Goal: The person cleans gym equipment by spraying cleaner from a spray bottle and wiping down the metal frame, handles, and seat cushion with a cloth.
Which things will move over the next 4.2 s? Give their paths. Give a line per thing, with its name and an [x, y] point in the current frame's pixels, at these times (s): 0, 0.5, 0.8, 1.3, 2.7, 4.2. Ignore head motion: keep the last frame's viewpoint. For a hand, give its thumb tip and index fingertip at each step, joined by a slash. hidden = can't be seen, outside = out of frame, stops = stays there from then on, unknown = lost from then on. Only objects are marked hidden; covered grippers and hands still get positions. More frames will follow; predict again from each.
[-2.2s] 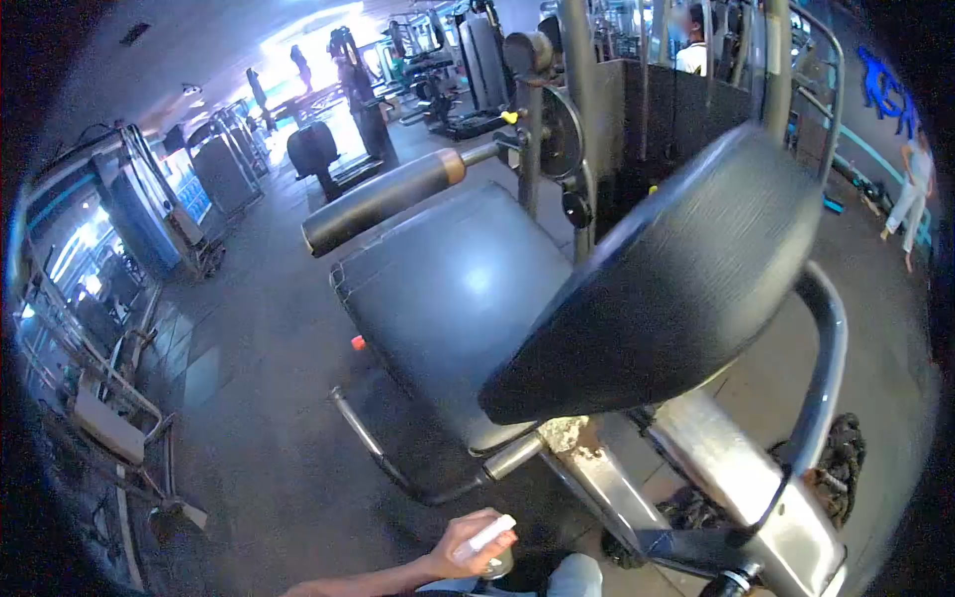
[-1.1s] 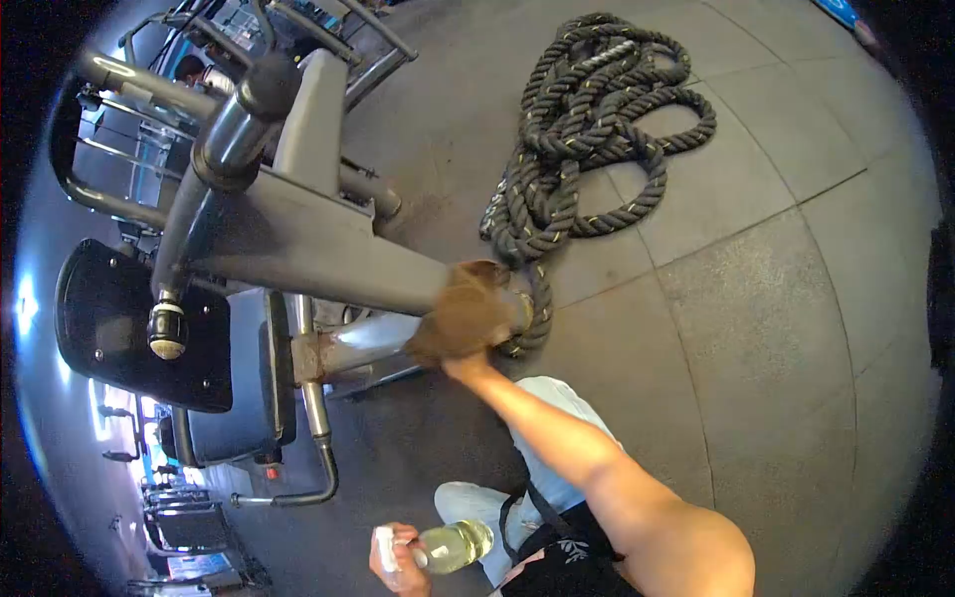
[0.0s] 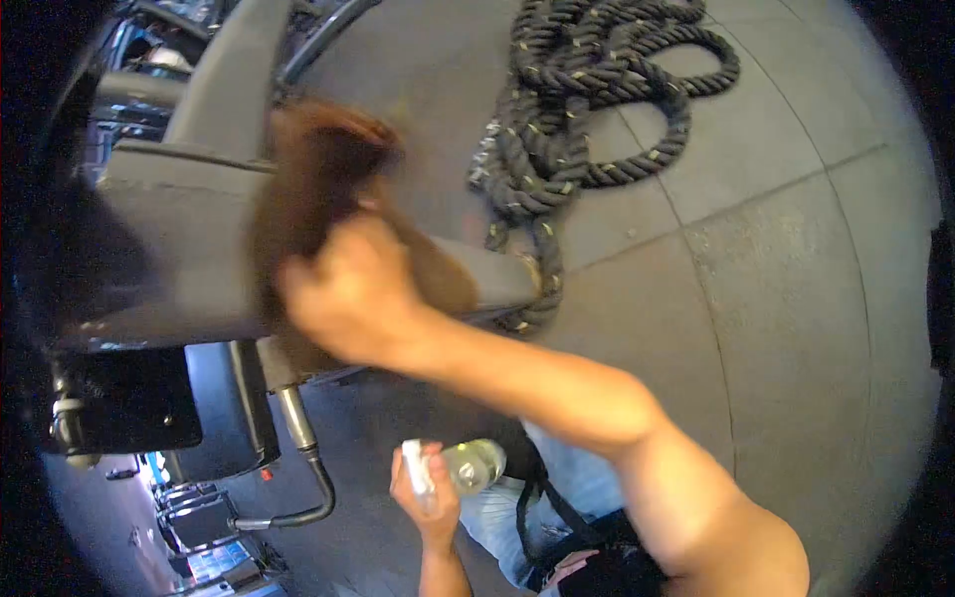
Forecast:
clear spray bottle with white trigger: [458, 469] [481, 538] [484, 534] [485, 543] [435, 454] [427, 476]
brown cleaning cloth: [331, 209] [515, 281] [348, 221] [414, 235] [352, 258] [385, 330]
left hand: [435, 455]/[436, 454] [446, 529]/[451, 527] [445, 517]/[453, 518] [443, 527]/[446, 523] [437, 451]/[429, 441] [418, 461]/[424, 461]
right hand: [323, 282]/[350, 276] [484, 304]/[488, 299] [330, 252]/[351, 191] [417, 219]/[425, 235] [408, 291]/[413, 279] [394, 357]/[361, 308]

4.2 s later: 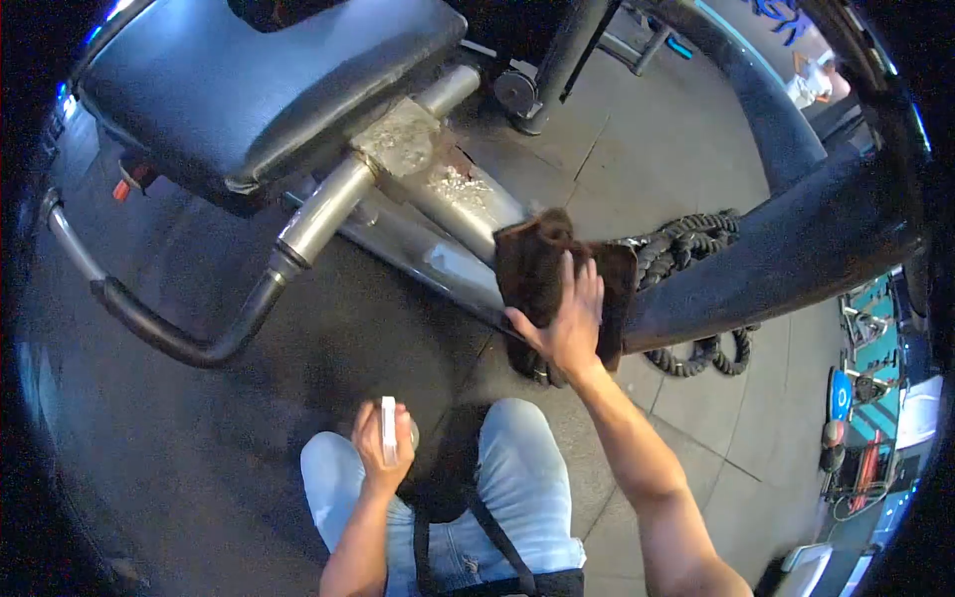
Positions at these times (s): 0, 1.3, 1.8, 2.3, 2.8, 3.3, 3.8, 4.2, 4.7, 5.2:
clear spray bottle with white trigger: [394, 433] [410, 429] [406, 422] [396, 424] [405, 425] [407, 428] [413, 427] [410, 428] [414, 426] [373, 470]
brown cleaning cloth: [558, 284] [576, 268] [611, 438] [642, 293] [442, 239] [561, 413] [539, 342] [570, 306] [572, 380] [552, 360]
left hand: [406, 410]/[401, 412] [420, 411]/[417, 414] [418, 412]/[414, 409] [413, 410]/[405, 406] [429, 414]/[419, 404] [430, 416]/[419, 404] [437, 417]/[425, 407] [432, 420]/[421, 409] [438, 419]/[427, 410] [374, 465]/[371, 459]
right hand: [516, 303]/[571, 249] [585, 255]/[591, 271] [681, 429]/[662, 404] [611, 306]/[618, 291] [426, 276]/[411, 242] [540, 414]/[546, 383] [510, 323]/[517, 311] [546, 302]/[561, 300] [559, 389]/[558, 353] [594, 364]/[582, 361]

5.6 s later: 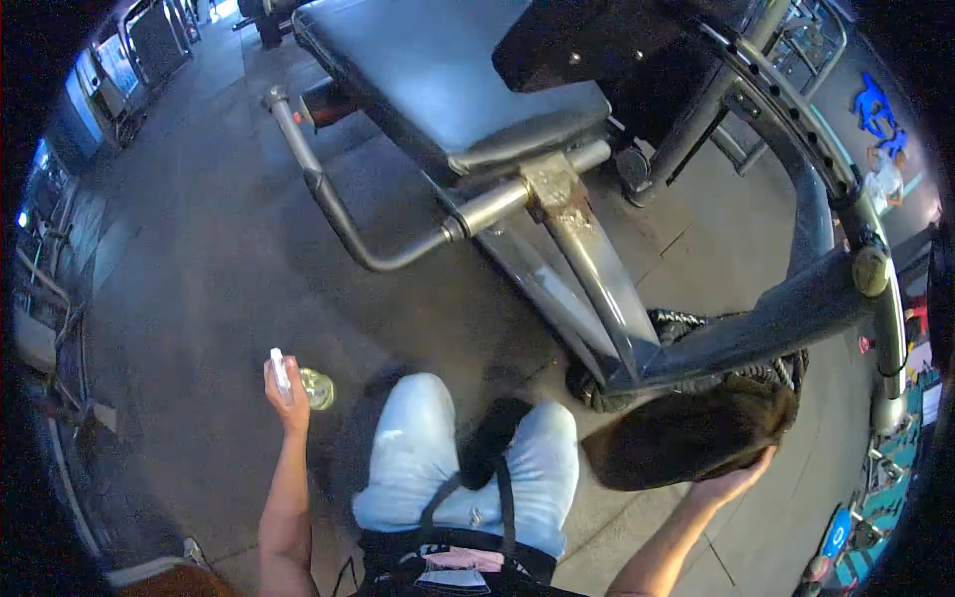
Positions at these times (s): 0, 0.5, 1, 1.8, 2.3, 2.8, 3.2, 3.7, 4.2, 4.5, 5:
clear spray bottle with white trigger: [303, 385] [301, 351] [304, 364] [318, 355] [318, 355] [318, 355] [318, 355] [318, 355] [318, 355] [318, 355] [383, 339]
brown cleaning cloth: [694, 433] [721, 312] [722, 409] outside outside [641, 548] [597, 529] [595, 530] [601, 519] [576, 487] [596, 540]
left hand: [289, 360]/[288, 362] [295, 339]/[293, 338] [307, 354]/[294, 337] [374, 560]/[377, 551] outside [424, 338]/[420, 331] [447, 177]/[453, 166] [443, 221]/[443, 221] [295, 278]/[299, 263] [307, 378]/[286, 327] [395, 336]/[401, 321]
right hand: [773, 438]/[764, 409] [779, 349]/[772, 329] [764, 433]/[767, 406] unknown

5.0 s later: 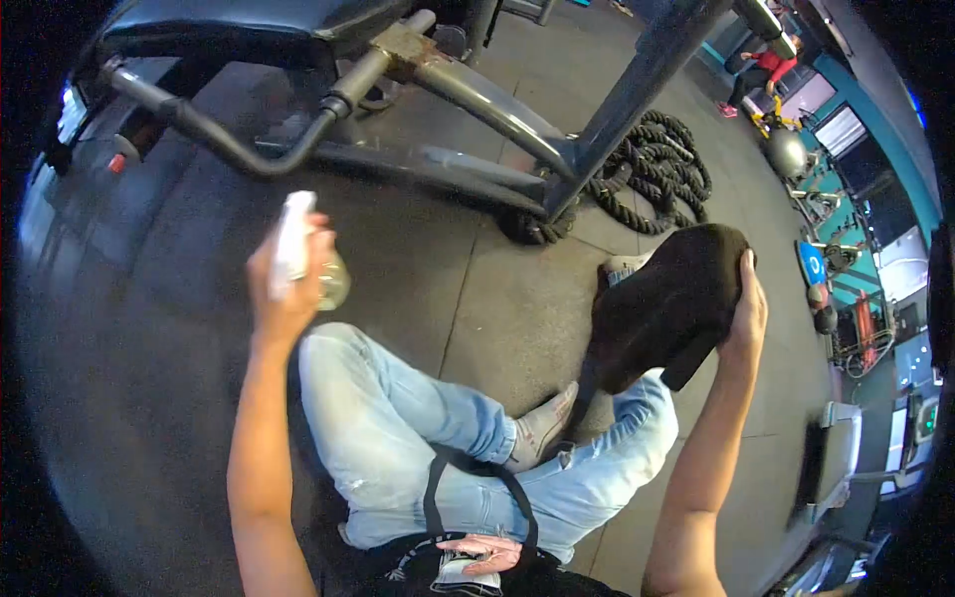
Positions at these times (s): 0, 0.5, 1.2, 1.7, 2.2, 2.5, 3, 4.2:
clear spray bottle with white trigger: [310, 266] [503, 245] [444, 216] [413, 221] [415, 228] [415, 227] [415, 228] [425, 241]
brown cleaning cloth: [668, 310] [642, 302] [605, 229] [519, 183] [543, 245] [578, 229] [536, 210] [539, 203]
left hand: [323, 241]/[319, 225] [525, 213]/[518, 214] [461, 198]/[452, 201] [427, 201]/[420, 202] [431, 203]/[424, 204] [431, 203]/[424, 204] [426, 204]/[420, 204] [423, 216]/[413, 209]
right hand: [744, 253]/[717, 249] [713, 291]/[696, 269] [610, 237]/[627, 225] [471, 150]/[481, 158] [569, 252]/[556, 249] [560, 232]/[566, 229] [506, 163]/[520, 160] [501, 221]/[521, 200]

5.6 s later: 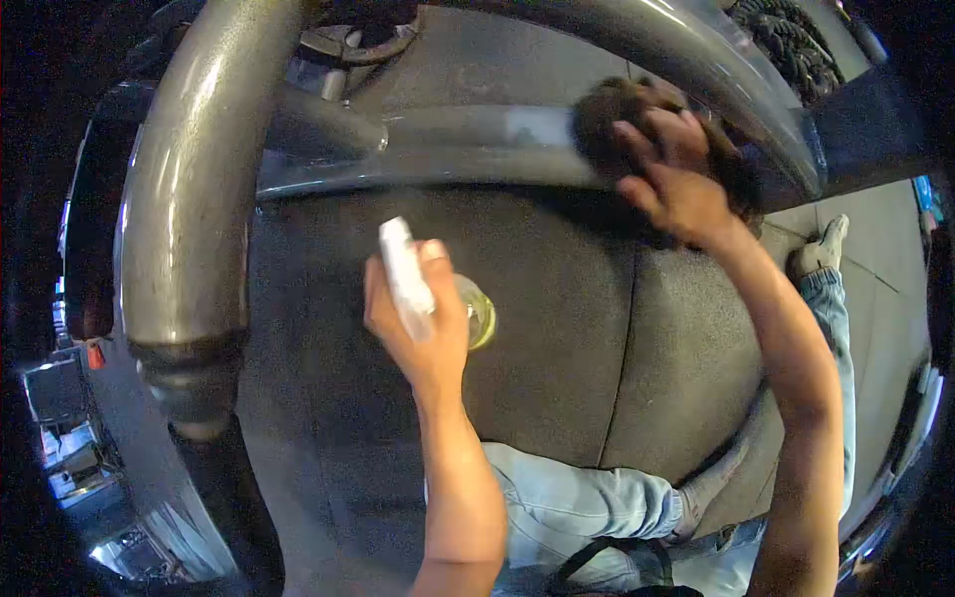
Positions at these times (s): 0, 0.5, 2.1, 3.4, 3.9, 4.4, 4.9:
clear spray bottle with white trigger: [443, 300] [399, 320] [371, 318] [376, 333] [407, 332] [411, 333] [420, 353]
brown cleaning cloth: [657, 149] [504, 153] [332, 138] [512, 146] [417, 139] [397, 131] [685, 160]
left hand: [432, 247]/[402, 229] [353, 283]/[333, 280] [377, 327]/[370, 321] [331, 304]/[331, 301] [358, 300]/[356, 291] [353, 297]/[346, 289] [389, 315]/[368, 296]
right hand: [631, 187]/[624, 130] [456, 184]/[457, 102] [361, 135]/[365, 137] [561, 193]/[538, 148] [371, 118]/[367, 112] [346, 168]/[347, 119] [672, 189]/[682, 138]

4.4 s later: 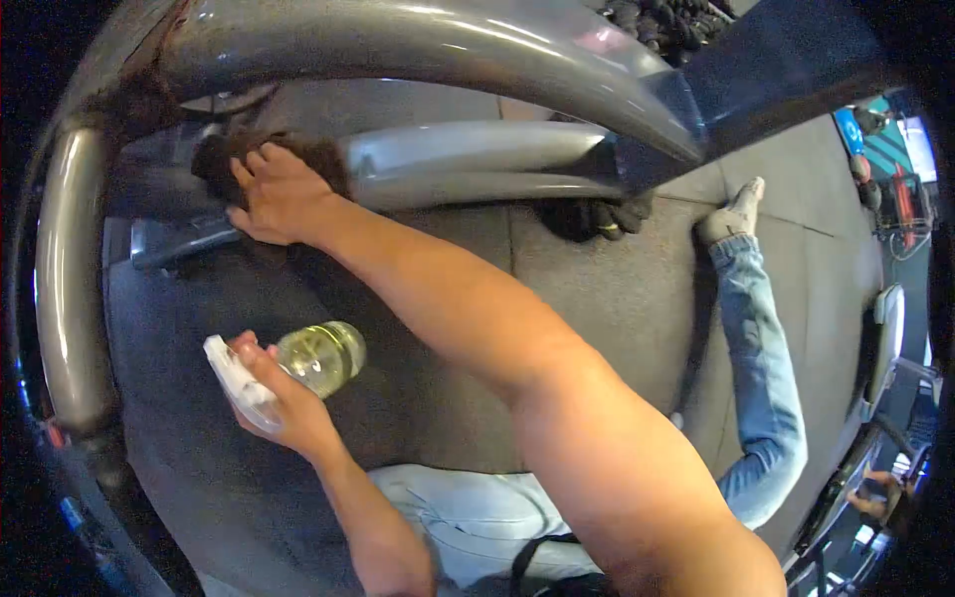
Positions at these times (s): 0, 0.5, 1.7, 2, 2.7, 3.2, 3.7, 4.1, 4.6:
clear spray bottle with white trigger: [298, 367] [302, 388] [280, 373] [286, 383] [299, 405] outside hidden outside outside
brown cleaning cloth: [272, 172] [553, 156] [253, 169] [48, 285] [46, 380] [151, 573] [153, 582] hidden hidden
left hand: [241, 345]/[240, 335] [266, 360]/[252, 343] [270, 342]/[274, 337] [300, 333]/[266, 321] [288, 365]/[289, 360] unknown
right hand: [229, 217]/[227, 167] [543, 187]/[548, 134] [436, 69]/[313, 65] [156, 436]/[115, 361] [84, 438]/[85, 376] outside/[163, 544] unknown

